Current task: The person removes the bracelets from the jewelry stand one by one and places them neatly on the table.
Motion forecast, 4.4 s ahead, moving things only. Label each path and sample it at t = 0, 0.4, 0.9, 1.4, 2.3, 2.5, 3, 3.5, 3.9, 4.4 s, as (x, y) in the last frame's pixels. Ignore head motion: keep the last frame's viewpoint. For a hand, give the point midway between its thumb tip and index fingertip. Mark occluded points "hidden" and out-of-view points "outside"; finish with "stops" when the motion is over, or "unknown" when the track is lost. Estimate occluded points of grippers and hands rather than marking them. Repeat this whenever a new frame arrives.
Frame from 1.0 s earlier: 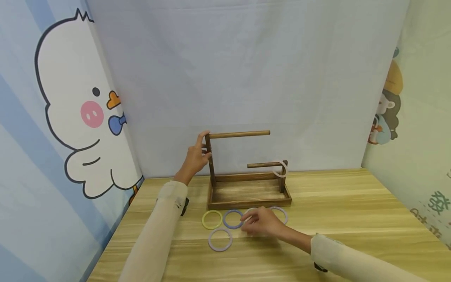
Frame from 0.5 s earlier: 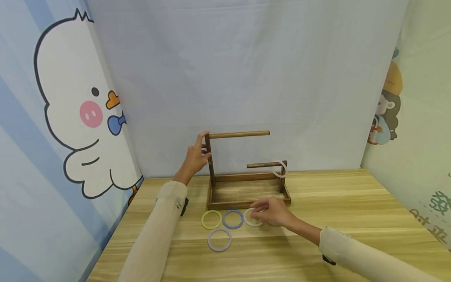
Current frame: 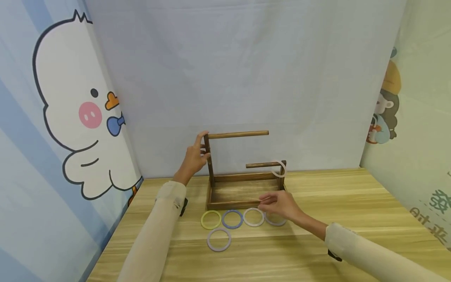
pale pink bracelet: (278, 168) (278, 168) (278, 168) (278, 168) (278, 169) (278, 169) (274, 170) (268, 170) (262, 171) (257, 171)
right hand: (255, 200) (260, 196) (268, 189) (277, 183) (279, 171) (278, 171) (273, 171) (268, 170) (264, 170) (258, 171)

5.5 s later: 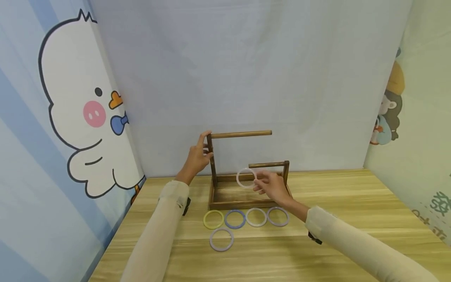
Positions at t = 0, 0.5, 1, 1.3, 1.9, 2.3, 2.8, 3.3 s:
pale pink bracelet: (247, 178) (243, 185) (243, 192) (242, 200) (243, 216) (244, 225) (243, 230) (244, 235)
right hand: (249, 176) (246, 182) (247, 187) (245, 195) (247, 208) (247, 214) (247, 219) (248, 222)

